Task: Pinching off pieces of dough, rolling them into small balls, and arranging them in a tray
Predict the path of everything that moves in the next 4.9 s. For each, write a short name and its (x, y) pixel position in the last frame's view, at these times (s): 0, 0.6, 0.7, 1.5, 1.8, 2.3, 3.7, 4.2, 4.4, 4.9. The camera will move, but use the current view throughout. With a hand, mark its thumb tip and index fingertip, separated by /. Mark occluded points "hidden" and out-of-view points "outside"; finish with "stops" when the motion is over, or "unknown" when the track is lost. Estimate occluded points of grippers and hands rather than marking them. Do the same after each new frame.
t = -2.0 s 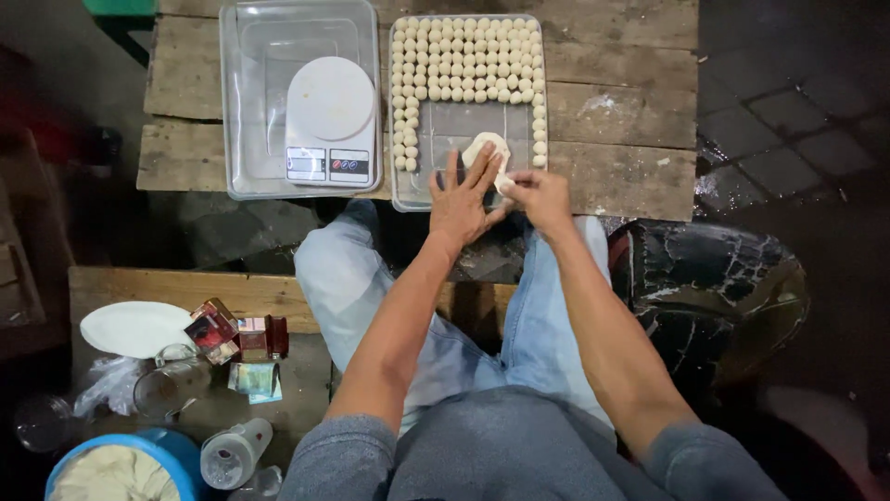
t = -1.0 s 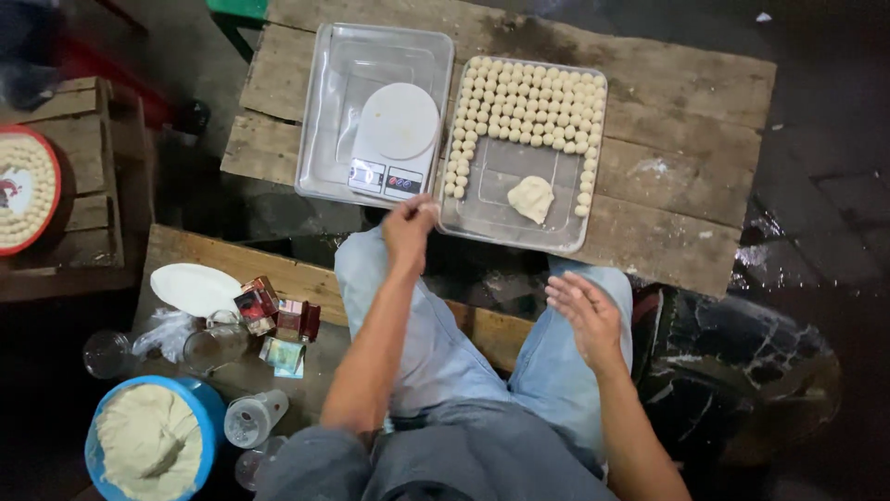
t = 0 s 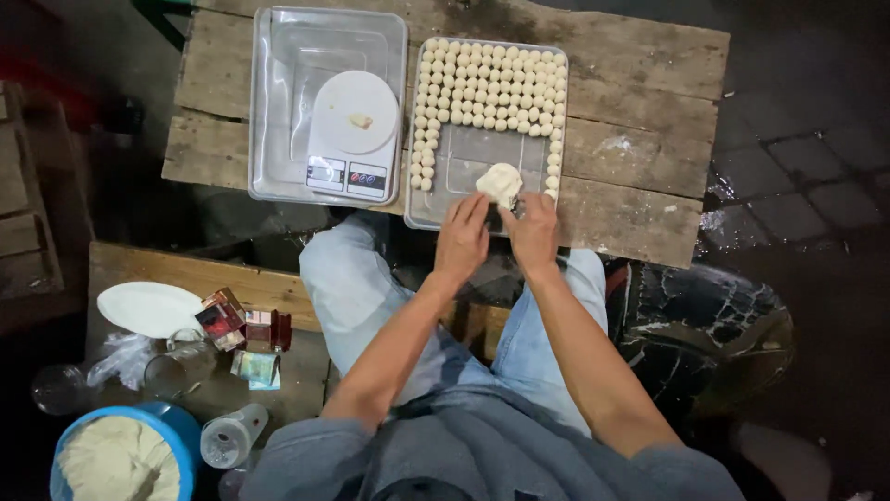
small dough ball: (362, 121) (362, 121) (362, 121) (360, 110) (371, 114) (489, 266) (463, 313) hidden hidden hidden
left hand: (486, 222)/(489, 196) (494, 230)/(498, 194) (496, 238)/(495, 204) (361, 113)/(351, 102) (377, 123)/(367, 117) (481, 275)/(479, 268) (460, 294)/(476, 278) (499, 306)/(518, 299) (487, 259)/(504, 238) (482, 272)/(501, 277)
right hand: (499, 211)/(519, 197) (500, 228)/(506, 222) (510, 231)/(511, 231) (529, 271)/(528, 263) (846, 237)/(787, 196) (500, 283)/(498, 260) (469, 326)/(468, 302) (504, 284)/(507, 226) (471, 313)/(483, 237) (470, 292)/(485, 235)

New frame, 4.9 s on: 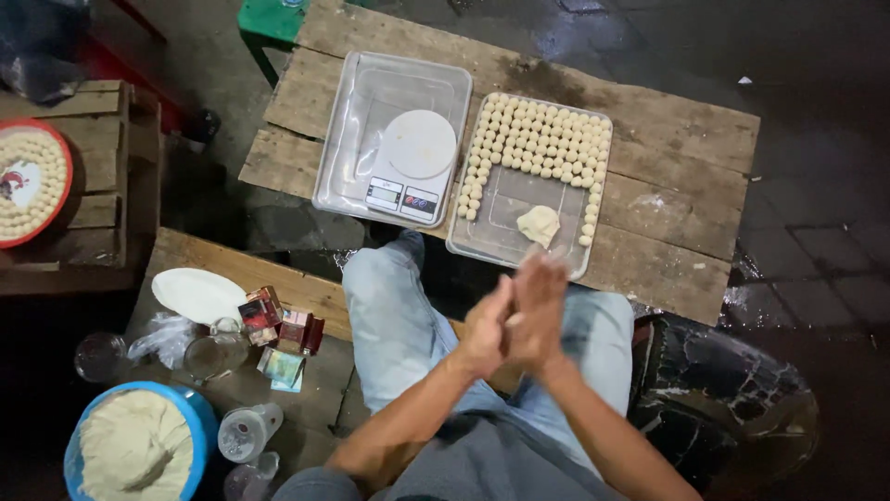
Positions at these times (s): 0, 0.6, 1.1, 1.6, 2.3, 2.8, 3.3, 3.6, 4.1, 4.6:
large lump of dough: (538, 224) (538, 224) (538, 224) (538, 224) (531, 205) stops
small dough ball: hidden hidden hidden hidden hidden (544, 242) (495, 209) (417, 136) (504, 276) (509, 292)
left hand: (512, 294)/(529, 301) (508, 281)/(512, 281) (481, 210)/(478, 196) (481, 215)/(479, 196) (529, 246)/(535, 209) (517, 244)/(534, 202) (493, 214)/(494, 212) (422, 133)/(415, 132) (496, 278)/(499, 269) (499, 299)/(508, 294)
right hand: (507, 304)/(528, 251) (526, 273)/(557, 232) (573, 296)/(595, 273) (563, 275)/(579, 256) (535, 226)/(538, 214) (547, 245)/(554, 238) (562, 256)/(556, 246) (553, 292)/(550, 280) (516, 300)/(519, 282) (512, 307)/(517, 291)

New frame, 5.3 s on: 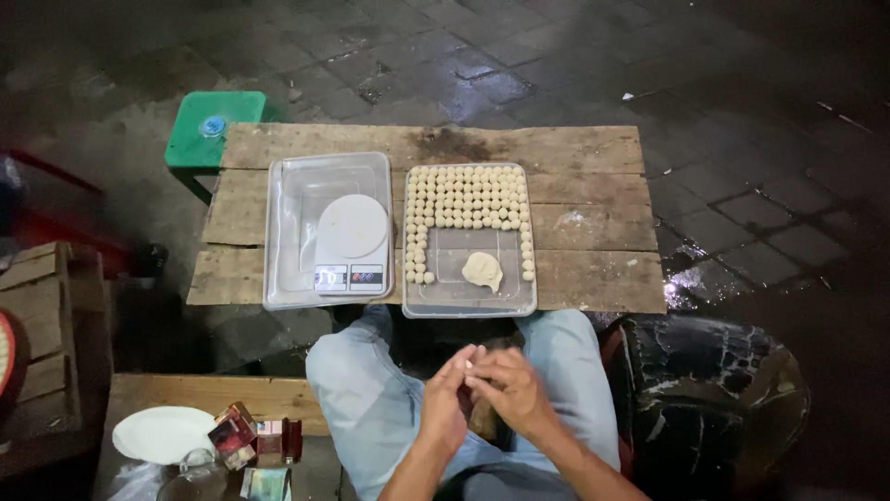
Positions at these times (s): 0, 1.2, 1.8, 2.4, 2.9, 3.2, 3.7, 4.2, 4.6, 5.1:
large lump of dough: (481, 270) (481, 270) (481, 270) (481, 270) (481, 270) (481, 270) (468, 261) (466, 272) (455, 253) (463, 253)
small dough ball: (469, 365) hidden hidden hidden (423, 264) stops
left hand: (462, 364)/(474, 350) (465, 341)/(485, 322) (466, 330)/(481, 317) (468, 356)/(467, 341) (430, 271)/(425, 261) (429, 283)/(426, 266) (464, 319)/(460, 316) stops
right hand: (474, 382)/(471, 369) (449, 383)/(444, 335) (434, 389)/(432, 335) (487, 329)/(497, 286) (531, 335)/(545, 311) (519, 329)/(525, 306) (452, 263)/(462, 258) (459, 301)/(457, 273) (449, 262)/(452, 249) (465, 252)/(457, 241)

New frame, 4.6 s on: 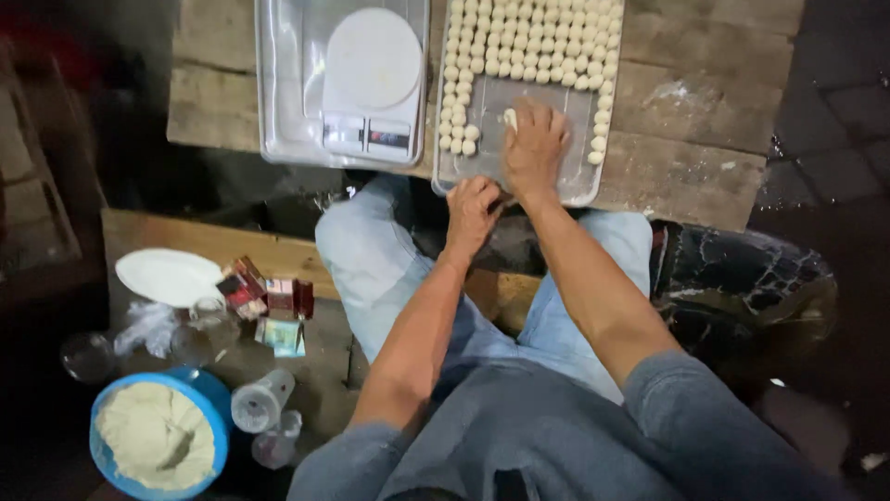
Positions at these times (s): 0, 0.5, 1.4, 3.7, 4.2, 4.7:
large lump of dough: (523, 122) (538, 127) (531, 164) (531, 158) (531, 158) (515, 136)
left hand: (507, 204)/(497, 205) (509, 206)/(503, 199) (512, 201)/(501, 201) (514, 289)/(491, 298) (494, 224)/(492, 200) (521, 163)/(533, 131)
right hand: (508, 130)/(516, 112) (536, 122)/(529, 104) (515, 184)/(527, 148) (649, 351)/(665, 345) (534, 182)/(547, 147) (525, 167)/(530, 152)

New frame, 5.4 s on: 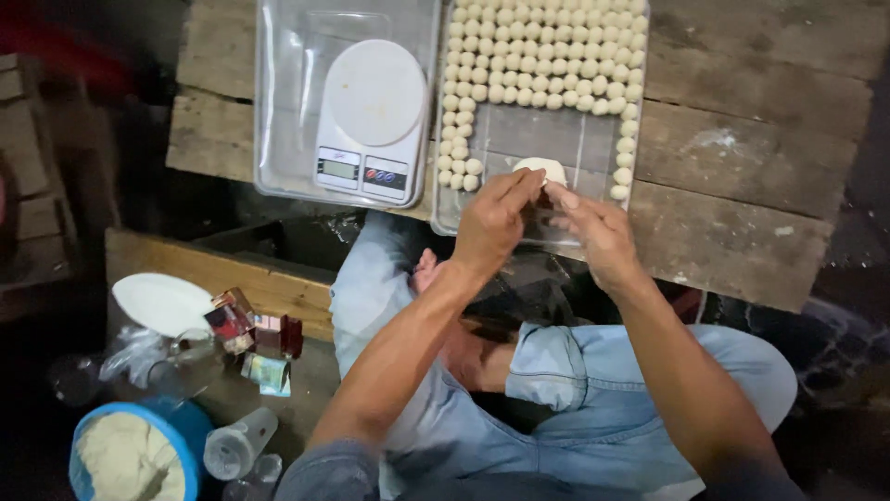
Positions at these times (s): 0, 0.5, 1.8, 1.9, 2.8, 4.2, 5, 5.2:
small dough ball: (548, 188) (390, 94) (500, 213) (504, 215) (498, 225) hidden (513, 105) (512, 111)
left hand: (533, 192)/(537, 171) (402, 99)/(382, 87) (505, 217)/(500, 202) (501, 219)/(497, 201) (496, 226)/(489, 213) (503, 237)/(526, 232) (508, 116)/(521, 111) (515, 128)/(509, 122)
right hand: (565, 201)/(550, 185) (533, 216)/(528, 212) (509, 232)/(516, 209) (511, 233)/(516, 205) (507, 244)/(512, 213) (487, 278)/(491, 212) (559, 322)/(571, 304) (562, 318)/(572, 304)

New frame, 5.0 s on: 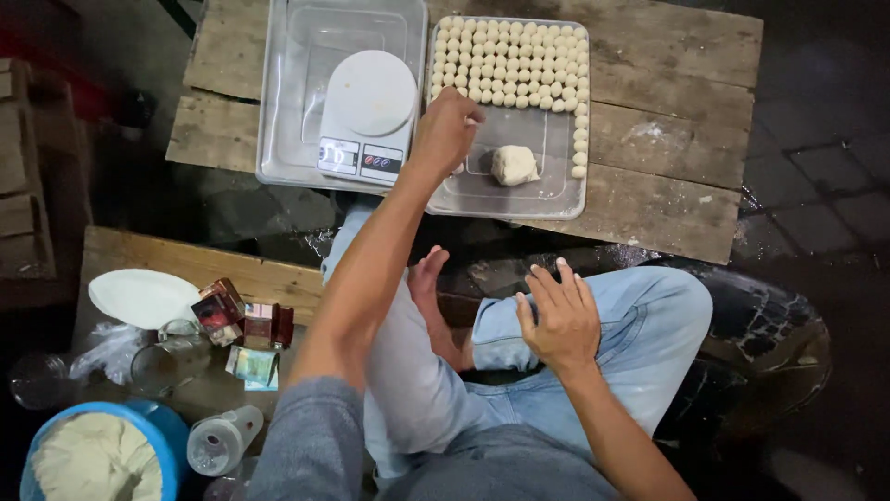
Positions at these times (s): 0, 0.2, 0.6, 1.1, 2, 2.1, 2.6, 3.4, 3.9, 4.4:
small dough ball: (470, 120) (469, 124) (468, 130) (466, 139) stops
small dough piece: hidden hidden hidden hidden (544, 180) (546, 186) (560, 201) (545, 228) (535, 246) (540, 236)
left hand: (466, 128)/(477, 124) (471, 143)/(466, 139) (464, 154)/(473, 139) (524, 283)/(520, 239) (545, 221)/(537, 174) (544, 223)/(537, 174) (554, 218)/(546, 180) (392, 102)/(390, 97) (529, 252)/(532, 242) (538, 236)/(539, 231)
right hand: (522, 294)/(531, 277) (523, 293)/(531, 280) (536, 287)/(542, 281) (539, 284)/(544, 274) (540, 187)/(543, 179) (540, 195)/(547, 186) (583, 206)/(588, 186) (567, 242)/(565, 228) (544, 248)/(547, 236) (544, 242)/(548, 228)

